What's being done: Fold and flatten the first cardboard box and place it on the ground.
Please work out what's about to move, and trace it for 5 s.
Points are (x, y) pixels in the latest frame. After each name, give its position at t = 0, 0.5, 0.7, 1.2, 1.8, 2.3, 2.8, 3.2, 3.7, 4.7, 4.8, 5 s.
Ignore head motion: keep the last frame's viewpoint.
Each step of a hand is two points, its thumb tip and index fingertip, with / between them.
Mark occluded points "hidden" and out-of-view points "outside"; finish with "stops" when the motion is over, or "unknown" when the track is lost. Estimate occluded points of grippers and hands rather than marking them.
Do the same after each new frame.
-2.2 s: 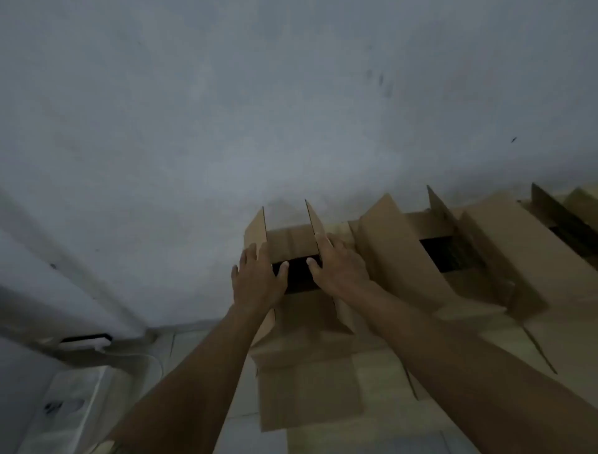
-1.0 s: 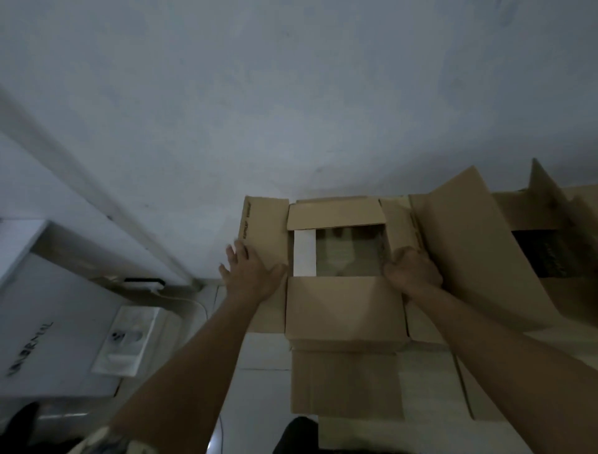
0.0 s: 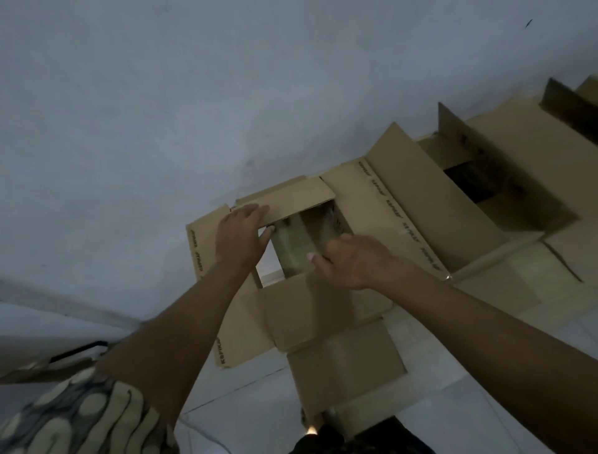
brown cardboard box with colored print marks: (304, 271) (312, 269) (314, 270) (313, 268) (309, 284) (317, 287) (313, 291) (323, 304) (335, 268) (341, 286) (343, 282) (356, 275)
left hand: (269, 230)/(262, 211) (270, 204)/(270, 171) (276, 207)/(270, 175) (265, 204)/(269, 200) (229, 258)/(187, 259) (210, 264)/(208, 267) (269, 245)/(284, 247) (331, 282)/(339, 280) (256, 254)/(243, 275) (278, 271)/(270, 281) (281, 267)/(271, 279) (300, 273)/(299, 283)
right hand: (310, 252)/(339, 267) (342, 351)/(341, 309) (342, 352)/(346, 322) (340, 338)/(356, 330) (382, 254)/(401, 233) (398, 220)/(396, 218) (355, 189)/(351, 194) (299, 220)/(306, 225) (362, 184)/(355, 171) (387, 215)/(389, 213) (387, 210)/(395, 208) (396, 205)/(405, 201)

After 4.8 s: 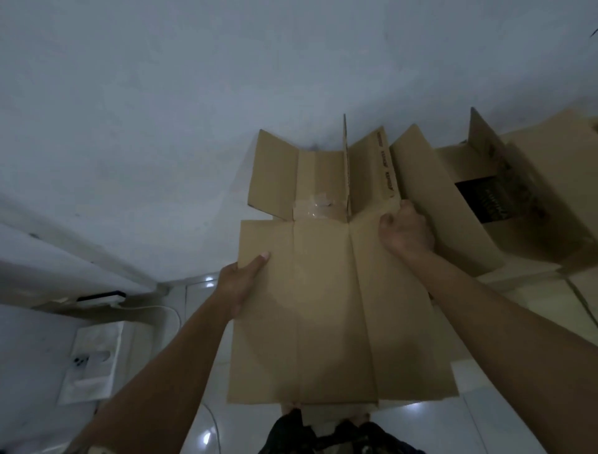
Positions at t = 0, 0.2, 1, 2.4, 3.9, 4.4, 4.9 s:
brown cardboard box with colored print marks: (327, 276) (342, 272) (286, 290) (279, 286) outside outside outside
left hand: (268, 251)/(261, 261) (288, 261)/(287, 270) (232, 272)/(224, 279) (230, 230)/(230, 243) outside outside outside
right hand: (386, 213)/(396, 212) (396, 209)/(408, 206) (307, 257)/(353, 246) (319, 231)/(326, 235) outside outside outside

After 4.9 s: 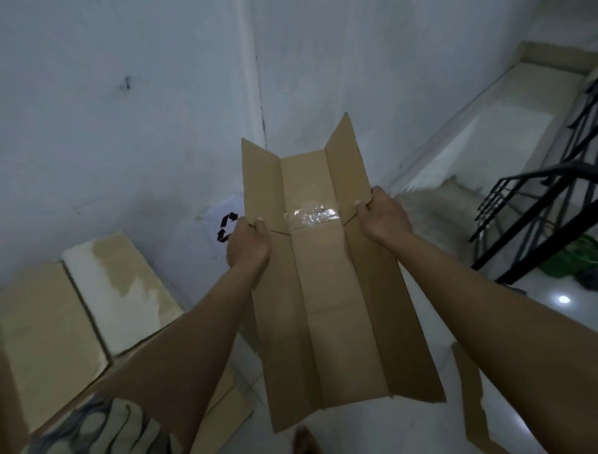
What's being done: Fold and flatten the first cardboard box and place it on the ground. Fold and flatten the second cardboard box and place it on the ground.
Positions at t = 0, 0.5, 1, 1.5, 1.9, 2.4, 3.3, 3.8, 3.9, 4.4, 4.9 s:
brown cardboard box with colored print marks: (327, 271) (320, 235) (299, 298) (287, 323) (279, 323) (279, 325) (277, 317) (277, 317) (277, 317) hidden hidden
left hand: (255, 217)/(252, 225) (265, 230)/(268, 241) (261, 305)/(262, 312) (250, 328)/(251, 334) (245, 328)/(236, 329) (257, 322)/(246, 321) (235, 220)/(219, 216) (10, 217)/outside outside unknown
right hand: (359, 197)/(366, 204) (330, 198)/(334, 202) (304, 267)/(308, 270) (287, 292)/(292, 292) (282, 293)/(282, 285) (278, 305)/(276, 295) (254, 205)/(247, 197) (99, 180)/(77, 155) (18, 212)/outside outside unknown

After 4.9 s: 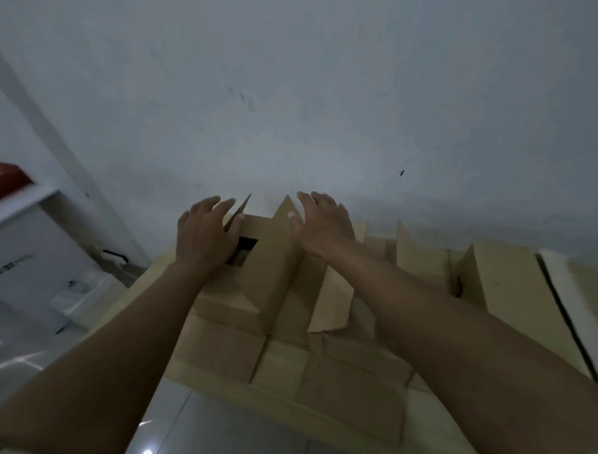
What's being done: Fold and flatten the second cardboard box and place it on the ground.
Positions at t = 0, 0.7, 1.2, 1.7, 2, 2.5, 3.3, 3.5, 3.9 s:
brown cardboard box with handling symbols: (248, 271) (244, 267) (243, 266) (249, 278) (251, 280) (239, 268) (227, 265) (238, 271) (244, 276)
left hand: (239, 214)/(230, 199) (236, 228)/(234, 210) (217, 224)/(220, 192) (225, 243)/(207, 230) (223, 243)/(224, 249) (237, 233)/(243, 215) (247, 203)/(263, 187) (259, 224)/(268, 202) (260, 222)/(260, 224)
right hand: (294, 212)/(301, 191) (258, 234)/(273, 213) (289, 239)/(316, 223) (278, 250)/(320, 255) (284, 254)/(292, 266) (248, 235)/(258, 247) (178, 275)/(207, 285) (172, 288)/(209, 298) (204, 287)/(215, 308)

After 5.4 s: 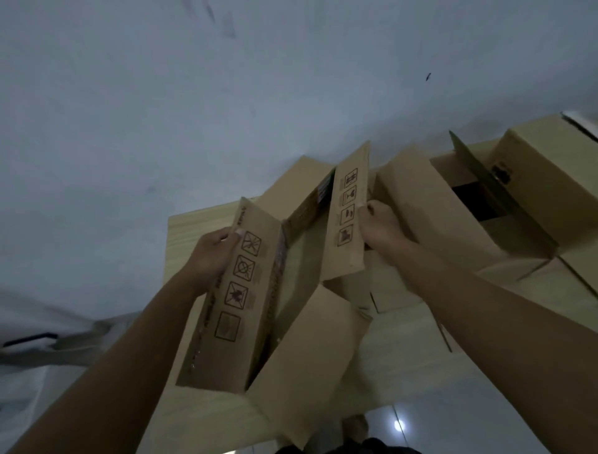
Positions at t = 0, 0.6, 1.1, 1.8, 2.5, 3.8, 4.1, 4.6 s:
brown cardboard box with handling symbols: (294, 281) (300, 291) (315, 269) (302, 286) (284, 308) (278, 321) (298, 307) (500, 270)
left hand: (241, 227)/(250, 239) (315, 262)/(319, 250) (238, 223)/(238, 242) (217, 220)/(221, 237) (220, 263)/(207, 277) (236, 274)/(218, 252) (246, 248)/(232, 229) (438, 144)/(406, 135)
right hand: (362, 203)/(354, 209) (306, 237)/(306, 236) (345, 212)/(338, 205) (348, 220)/(348, 214) (317, 235)/(333, 257) (316, 256)/(333, 248) (345, 237)/(356, 231) outside

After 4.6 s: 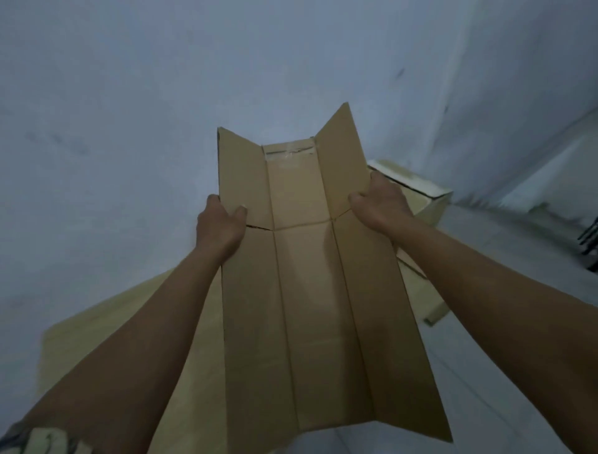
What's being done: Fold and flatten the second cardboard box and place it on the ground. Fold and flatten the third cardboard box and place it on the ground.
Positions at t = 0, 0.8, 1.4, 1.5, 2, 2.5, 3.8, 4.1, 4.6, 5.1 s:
brown cardboard box with handling symbols: (313, 276) (534, 205) (558, 179) (550, 178) (503, 188) (458, 235) (414, 280) (414, 278) (426, 259) (426, 259)
left hand: (243, 203)/(227, 200) (492, 134)/(475, 144) (509, 137)/(498, 148) (504, 141)/(488, 153) (465, 175)/(466, 183) (429, 231)/(427, 237) (395, 275)/(384, 273) (398, 271)/(388, 268) (420, 217)/(408, 214) (445, 127)/(430, 120)
right hand: (354, 192)/(360, 189) outside (589, 140)/(584, 143) (575, 142)/(571, 144) (513, 165)/(514, 170) (461, 212)/(461, 215) (409, 265)/(405, 258) (409, 264)/(405, 258) (428, 209)/(419, 204) (451, 124)/(439, 116)

